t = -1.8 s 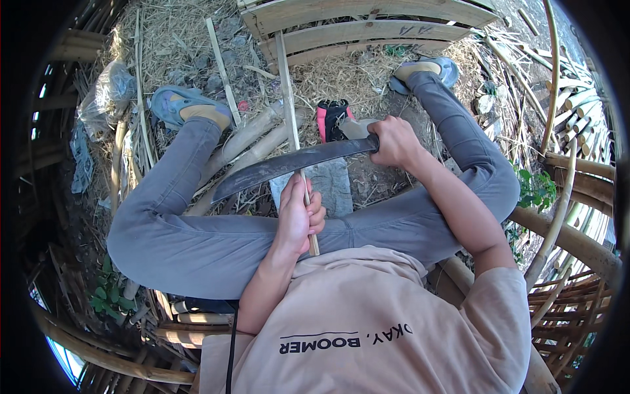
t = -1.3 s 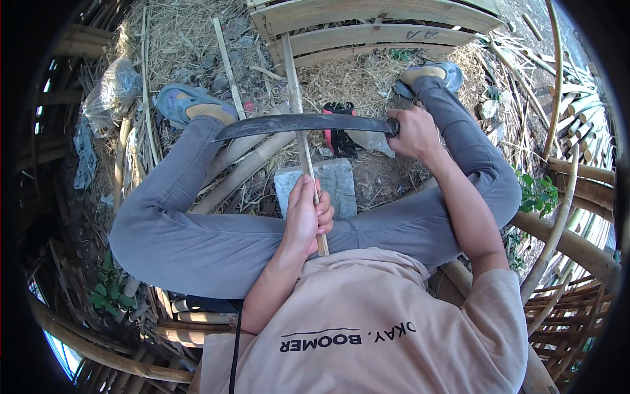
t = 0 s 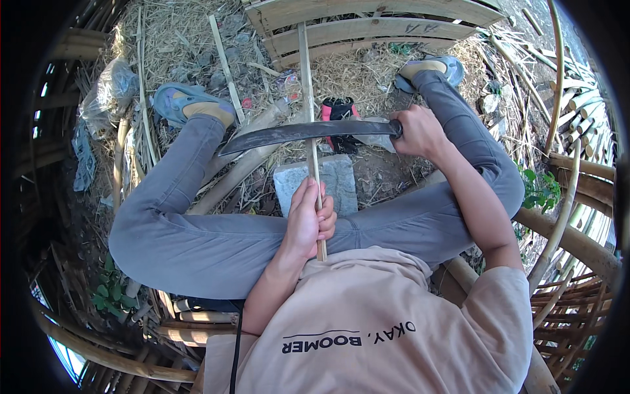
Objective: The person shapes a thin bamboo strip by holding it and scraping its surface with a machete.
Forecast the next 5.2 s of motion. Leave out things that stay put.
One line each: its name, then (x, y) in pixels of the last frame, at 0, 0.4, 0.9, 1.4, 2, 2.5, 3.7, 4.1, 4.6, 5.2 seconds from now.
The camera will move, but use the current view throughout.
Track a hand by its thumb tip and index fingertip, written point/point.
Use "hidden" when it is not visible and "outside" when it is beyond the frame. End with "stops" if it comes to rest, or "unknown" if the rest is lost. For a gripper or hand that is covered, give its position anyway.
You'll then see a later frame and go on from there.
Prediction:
dark curved machete: (315, 129) (322, 110) (309, 153) (310, 154) (328, 114) (306, 155) (324, 100) (313, 115) (318, 115) (311, 107)
left hand: (313, 177)/(325, 190) (312, 178)/(324, 192) (312, 175)/(322, 186) (311, 173)/(319, 191) (315, 178)/(326, 192) (310, 176)/(321, 187) (314, 178)/(326, 189) (310, 174)/(323, 185) (305, 175)/(319, 188) (309, 162)/(323, 176)
right hand: (398, 138)/(393, 124) (399, 131)/(398, 120) (392, 152)/(386, 134) (388, 147)/(385, 131) (400, 123)/(403, 112) (388, 144)/(383, 128) (398, 123)/(397, 110) (390, 131)/(395, 121) (413, 118)/(417, 106) (385, 121)/(397, 113)

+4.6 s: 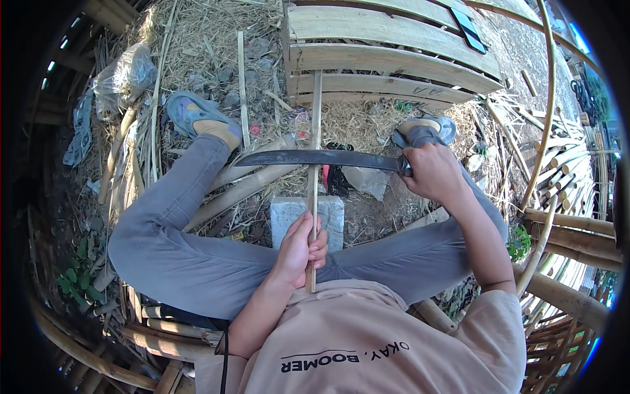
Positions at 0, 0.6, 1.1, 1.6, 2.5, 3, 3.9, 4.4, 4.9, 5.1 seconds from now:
dark curved machete: (327, 158) (319, 148) (329, 152) (311, 176) (311, 189) (310, 189) (309, 188) (312, 180) (317, 162) (312, 175)
left hand: (309, 210)/(320, 224) (313, 199)/(324, 214) (315, 201)/(326, 214) (313, 200)/(323, 214) (307, 198)/(318, 213) (306, 198)/(316, 213) (306, 198)/(316, 217) (306, 200)/(318, 215) stops
right hand: (408, 174)/(413, 165) (382, 172)/(393, 167) (398, 173)/(394, 158) (379, 183)/(375, 173) (383, 191)/(378, 177) (378, 189)/(379, 176) (381, 192)/(377, 177) (383, 179)/(381, 166) (393, 176)/(388, 160) (386, 185)/(382, 170)

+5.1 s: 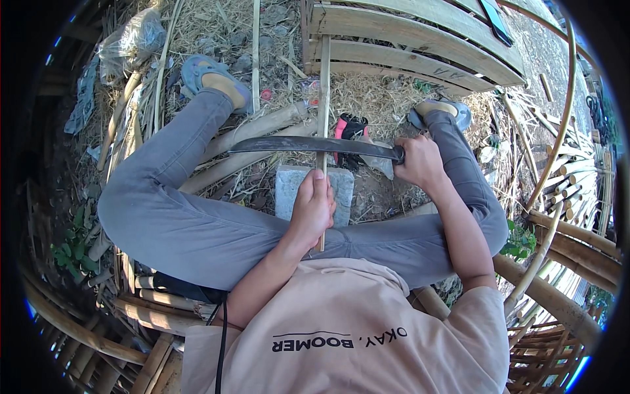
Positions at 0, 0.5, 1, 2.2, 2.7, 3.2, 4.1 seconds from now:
dark curved machete: (321, 145) (333, 119) (317, 152) (314, 157) (351, 104) (311, 158) (333, 134)
right hand: (398, 163)/(395, 147) (403, 147)/(404, 133) (399, 163)/(393, 147) (392, 165)/(389, 152) (413, 141)/(413, 126) (389, 164)/(386, 150) (408, 154)/(405, 139)

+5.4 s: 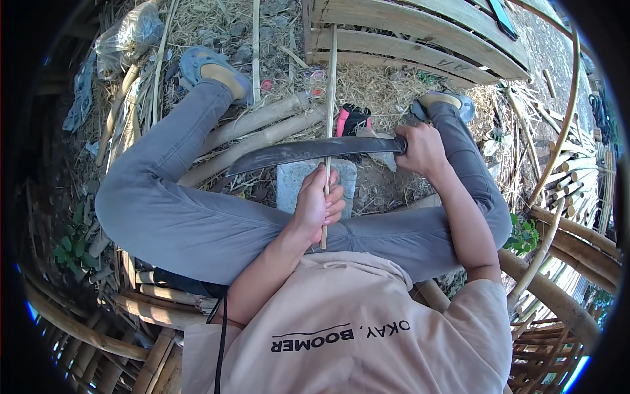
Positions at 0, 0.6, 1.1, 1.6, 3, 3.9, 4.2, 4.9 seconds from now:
dark curved machete: (321, 148) (354, 82) (324, 140) (322, 141) (334, 154) (342, 139) (341, 138) (331, 142)
right hand: (403, 151)/(401, 138) (421, 121)/(418, 104) (410, 150)/(406, 135) (403, 143)/(402, 129) (417, 156)/(414, 141) (425, 150)/(421, 133) (412, 148)/(412, 133) (414, 160)/(414, 149)

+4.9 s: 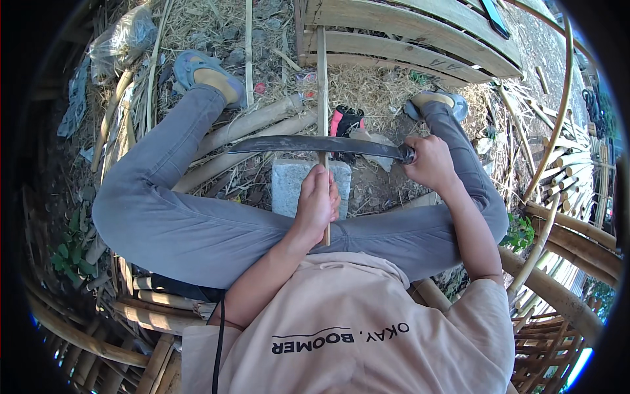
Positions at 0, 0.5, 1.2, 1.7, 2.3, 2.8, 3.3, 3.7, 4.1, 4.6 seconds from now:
dark curved machete: (325, 144) (306, 152) (308, 122) (339, 82) (310, 130) (361, 72) (314, 125) (334, 98) (313, 104) (307, 98)
thin bamboo strip: (323, 135) (321, 134) (318, 135) (320, 135) (320, 135) (320, 135) (321, 134) (313, 136) (307, 136) (302, 130)
left hand: (322, 166)/(332, 178) (319, 165)/(329, 178) (316, 163)/(325, 180) (318, 163)/(329, 178) (315, 162)/(327, 178) (319, 168)/(330, 182) (331, 166)/(333, 180) (316, 173)/(322, 182) (307, 187)/(308, 184) (297, 206)/(282, 186)
right hand: (408, 160)/(408, 149) (388, 160)/(390, 148) (388, 137)/(389, 127) (411, 121)/(410, 110) (387, 144)/(389, 134) (425, 114)/(423, 100) (420, 121)/(422, 115) (426, 124)/(434, 120) (390, 127)/(399, 122) (370, 130)/(378, 128)

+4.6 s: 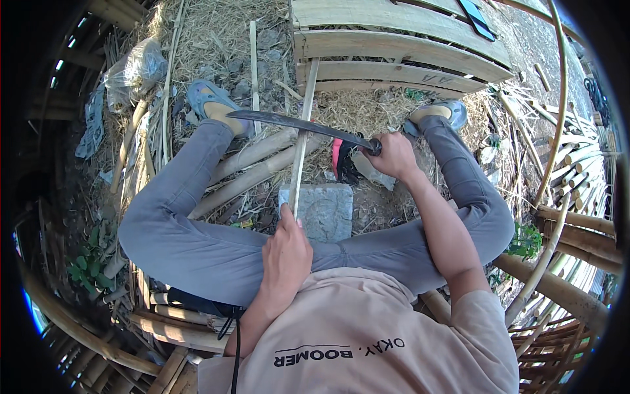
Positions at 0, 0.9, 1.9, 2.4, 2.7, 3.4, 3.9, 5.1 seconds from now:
dark curved machete: (305, 126) (332, 100) (309, 126) (303, 134) (333, 99) (318, 113) (322, 104) (295, 131)
left hand: (298, 227)/(284, 210) (294, 244)/(281, 225) (290, 239)/(283, 224) (292, 241)/(283, 224) (294, 243)/(282, 225) (293, 244)/(280, 225) (292, 243)/(282, 226) (296, 245)/(289, 229)
right hand: (366, 152)/(374, 149) (386, 144)/(387, 140) (376, 151)/(375, 147) (378, 151)/(378, 145) (390, 142)/(392, 135) (388, 144)/(387, 135) (385, 143)/(387, 137) (385, 150)/(382, 144)

